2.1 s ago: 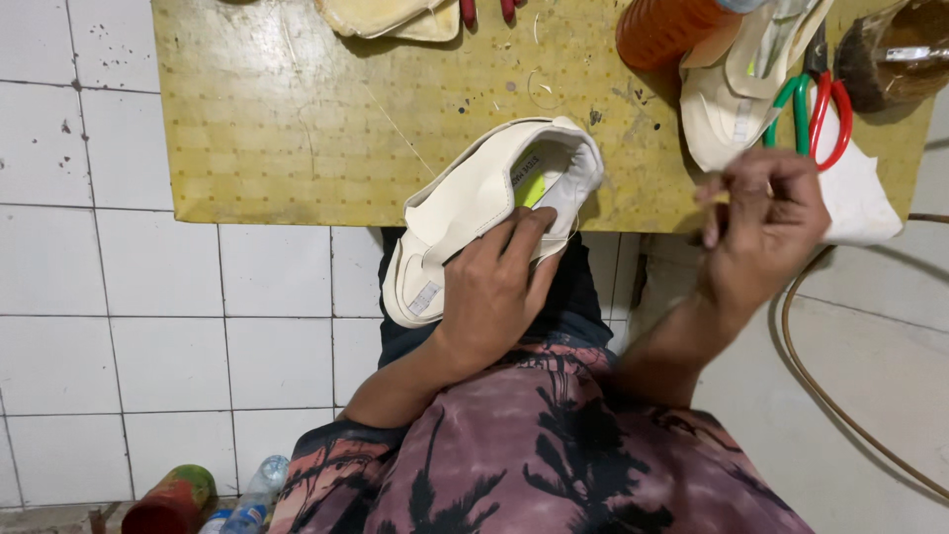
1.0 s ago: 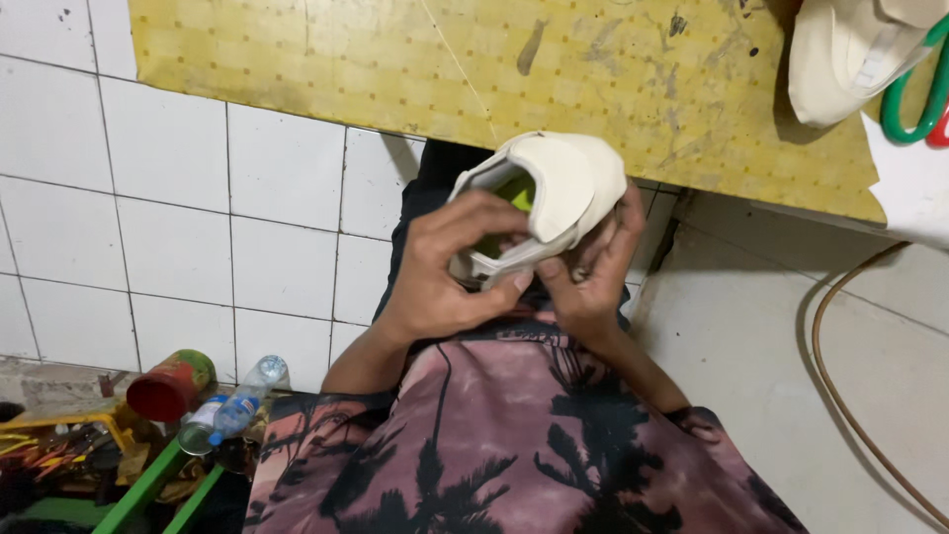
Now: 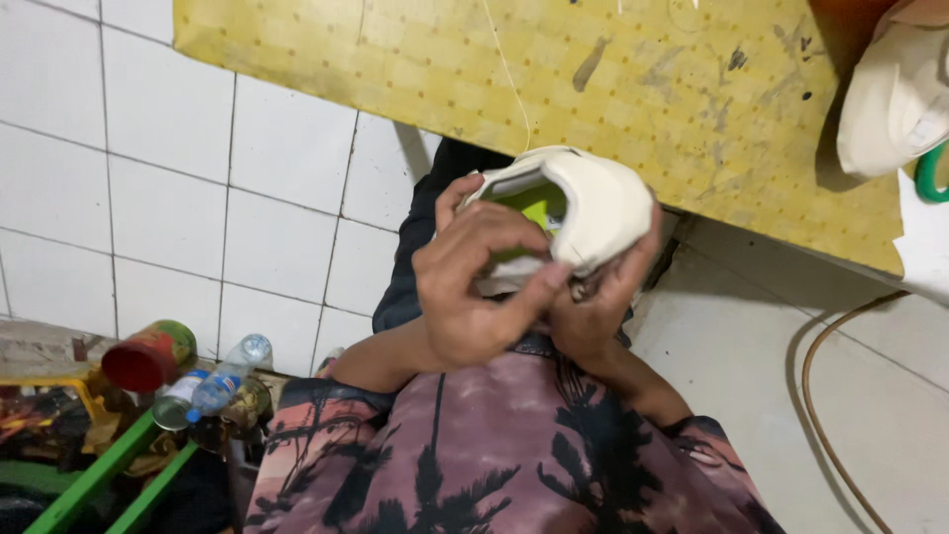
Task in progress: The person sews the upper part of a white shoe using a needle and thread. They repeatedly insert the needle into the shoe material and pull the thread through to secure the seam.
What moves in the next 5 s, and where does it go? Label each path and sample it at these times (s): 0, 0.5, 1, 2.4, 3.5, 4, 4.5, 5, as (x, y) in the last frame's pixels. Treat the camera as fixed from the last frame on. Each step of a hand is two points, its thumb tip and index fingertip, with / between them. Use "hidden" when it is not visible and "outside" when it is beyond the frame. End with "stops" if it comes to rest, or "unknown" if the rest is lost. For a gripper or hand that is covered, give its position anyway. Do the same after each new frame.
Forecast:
white shoe with lime insole: (560, 212) (567, 171) (534, 128) (612, 45) (591, 50) (572, 44) (561, 39) (557, 42)
sewing awl with dark handle: (580, 291) (620, 277) hidden hidden hidden hidden hidden hidden
left hand: (569, 273)/(552, 255) (575, 212)/(550, 219) (671, 220)/(687, 247) (676, 170)/(644, 159) (680, 180)/(657, 177) (690, 159)/(668, 165) (686, 154)/(669, 163) (681, 157)/(669, 155)
right hand: (550, 275)/(659, 207) (562, 291)/(667, 187) (693, 201)/(714, 150) (683, 198)/(713, 193) (732, 201)/(699, 197) (724, 178)/(691, 150) (723, 158)/(698, 148) (718, 154)/(703, 143)

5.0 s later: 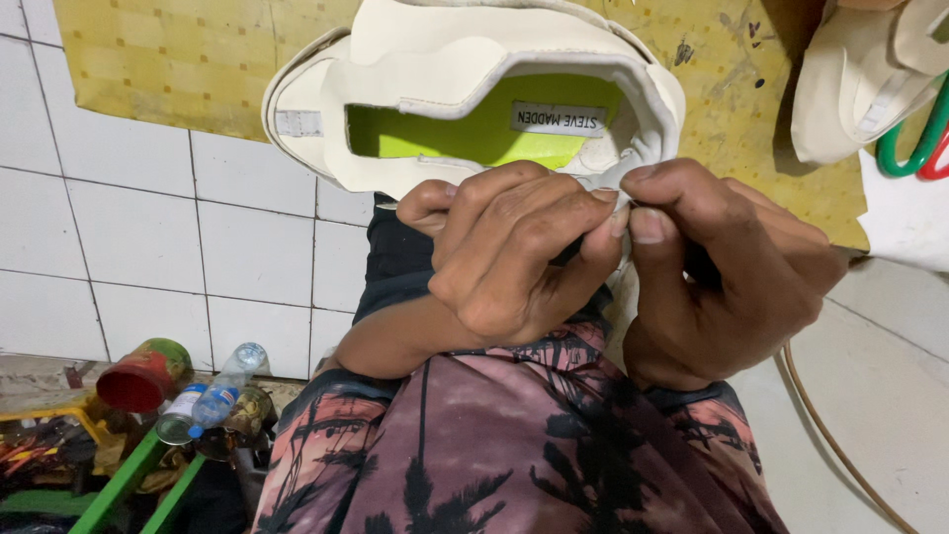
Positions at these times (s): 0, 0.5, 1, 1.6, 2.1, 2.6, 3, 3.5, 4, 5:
white shoe with lime insole: (477, 101) (495, 113) (494, 103) (496, 102) (499, 99) (503, 96) (506, 96) (466, 125) (475, 78) (543, 253)
sewing awl with dark handle: hidden (715, 209) (707, 194) (700, 188) (706, 198) (692, 229) hidden hidden hidden hidden
thin white thread: hidden hidden hidden hidden hidden (723, 184) (706, 171) (685, 155) (664, 139) hidden
left hand: (616, 216)/(606, 209) (637, 185)/(643, 165) (640, 175)/(632, 168) (639, 170)/(666, 167) (639, 159)/(682, 143) (643, 163)/(660, 148) (612, 139)/(653, 131) (600, 161)/(608, 176) (478, 177)/(472, 226) (430, 285)/(421, 299)
right hand: (656, 205)/(644, 187) (681, 172)/(728, 155) (662, 175)/(672, 180) (678, 172)/(676, 178) (675, 171)/(674, 183) (739, 211)/(726, 215) (654, 249)/(668, 202) (595, 225)/(600, 148) (941, 262)/(906, 326) (554, 308)/(563, 300)

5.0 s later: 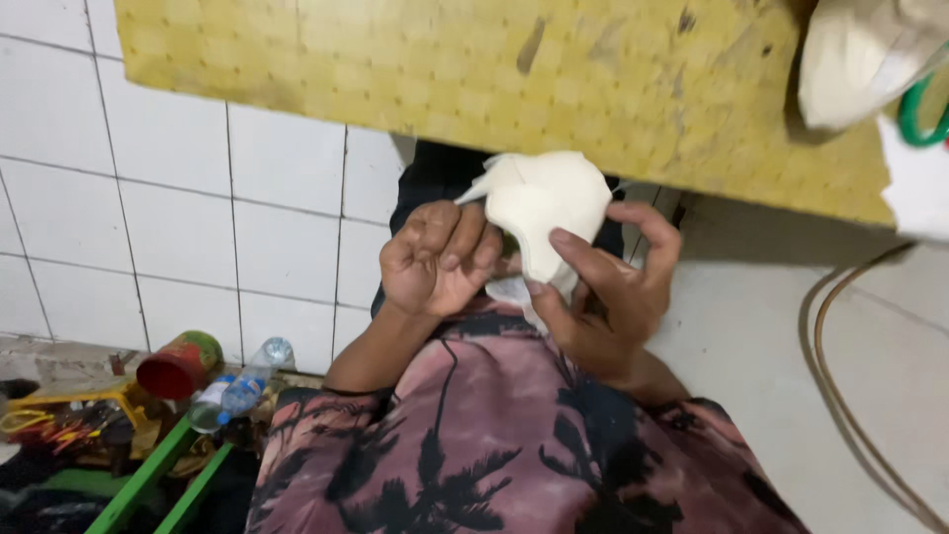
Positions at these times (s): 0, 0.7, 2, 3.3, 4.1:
white shoe with lime insole: (541, 215) (527, 214) (520, 206) stops
left hand: (432, 246)/(425, 263) (502, 251)/(497, 236) (498, 258)/(494, 256) stops
right hand: (552, 271)/(560, 258) (523, 268)/(527, 269) (529, 268)/(517, 299) (539, 274)/(524, 269) (535, 278)/(519, 261)

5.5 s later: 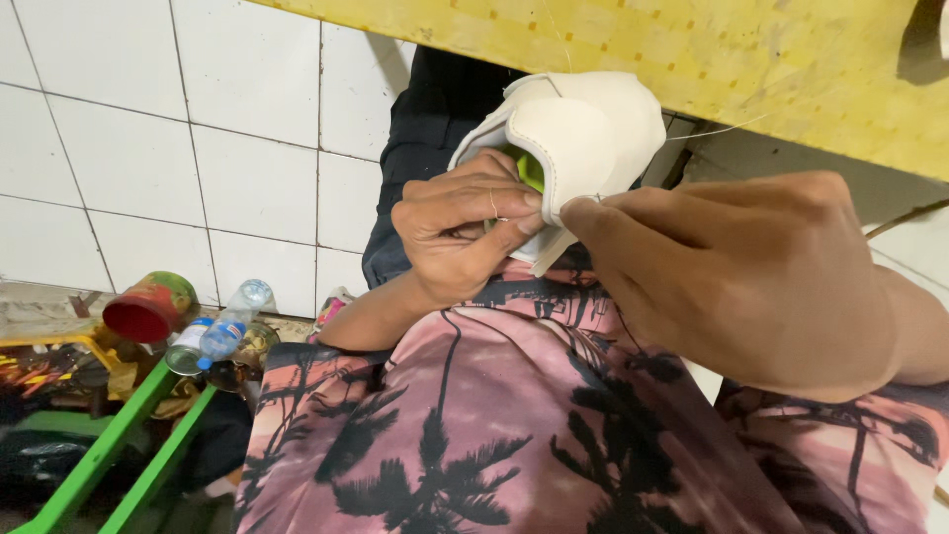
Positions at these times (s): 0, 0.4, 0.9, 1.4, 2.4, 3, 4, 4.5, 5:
white shoe with lime insole: (575, 148) (571, 145) (576, 144) (573, 144) (572, 151) (572, 155) (537, 143) (545, 144) (540, 151)
thin white thread: (709, 133) (701, 132) (706, 133) (710, 133) (709, 139) (723, 140) (657, 152) (675, 150) (676, 182)
left hand: (545, 223)/(536, 216) (533, 221)/(536, 215) (533, 207)/(544, 212) (534, 209)/(546, 211) (547, 239)/(542, 233) (510, 217)/(529, 223) (522, 235)/(507, 227) (526, 226)/(513, 230) (393, 224)/(409, 266)
right hand: (608, 225)/(585, 231) (600, 221)/(587, 239) (602, 215)/(598, 241) (589, 219)/(593, 234) (634, 222)/(600, 231) (614, 258)/(616, 265) (557, 327)/(561, 261) (586, 259)/(572, 237) outside

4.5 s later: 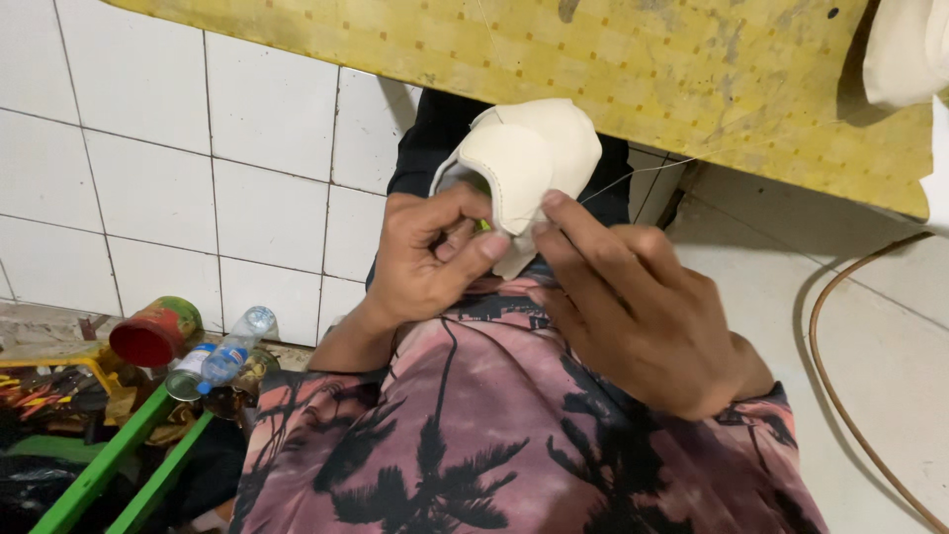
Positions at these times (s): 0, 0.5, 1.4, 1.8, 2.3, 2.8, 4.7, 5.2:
white shoe with lime insole: (522, 171) (517, 176) (516, 172) (512, 173) (511, 175) (503, 177) (707, 189) (570, 207)
thin white thread: (630, 175) (639, 206) (678, 184) (677, 187) (676, 190) (710, 177) (405, 361) (757, 185)
left hand: (505, 240)/(495, 246) (388, 237)/(402, 276) (493, 246)/(483, 238) (489, 246)/(480, 238) (491, 243)/(484, 243) (444, 257)/(490, 269) (275, 391)/(312, 383) (551, 291)/(521, 238)
right hand: (557, 270)/(545, 249) (926, 200)/(918, 228) (535, 255)/(535, 257) (536, 257)/(533, 258) (532, 252)/(530, 257) (516, 246)/(537, 175) (825, 266)/(870, 203) (580, 275)/(586, 148)

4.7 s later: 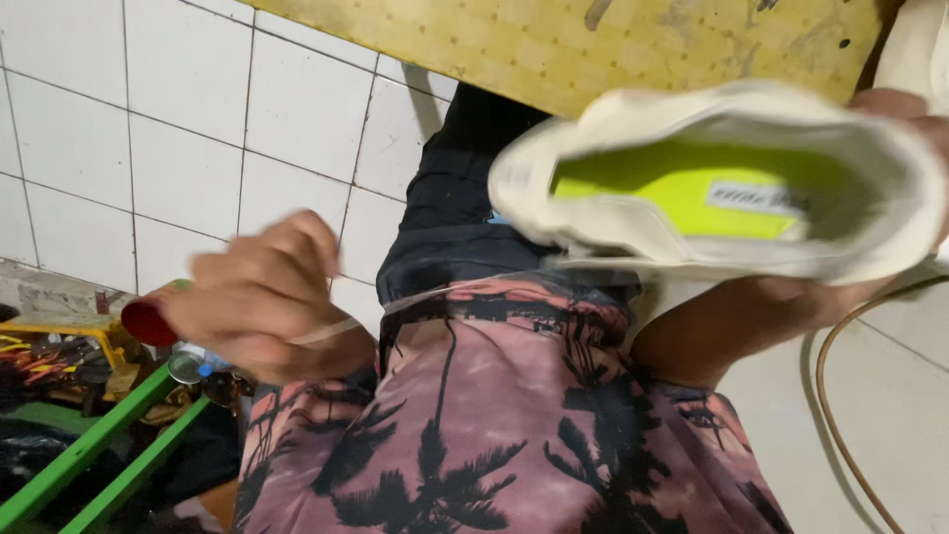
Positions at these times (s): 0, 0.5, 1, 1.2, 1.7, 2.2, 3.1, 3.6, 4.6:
white shoe with lime insole: (719, 185) (585, 188) (572, 162) (567, 158) (552, 154) (542, 155) (533, 154) (545, 150) (541, 144)
sewing awl with dark handle: hidden hidden hidden (751, 218) (654, 201) (629, 195) (613, 209) (591, 197) (548, 174)
thin white thread: (415, 300) (767, 177) (716, 184) (698, 186) hidden hidden (687, 155) (682, 152) (675, 148)
left hand: (289, 321)/(323, 324) (559, 264)/(535, 212) (550, 209)/(528, 181) (553, 206)/(532, 181) (550, 198)/(535, 179) (540, 189)/(526, 192) (529, 182)/(515, 186) (537, 172)/(527, 176) (538, 175)/(525, 182)
right hand: (829, 263)/(877, 205) (589, 257)/(605, 135) (624, 199)/(693, 96) (791, 162)/(818, 121) (574, 178)/(608, 137) (547, 168)/(588, 145) (549, 182)/(583, 148) (618, 208)/(602, 161) (577, 190)/(552, 178)

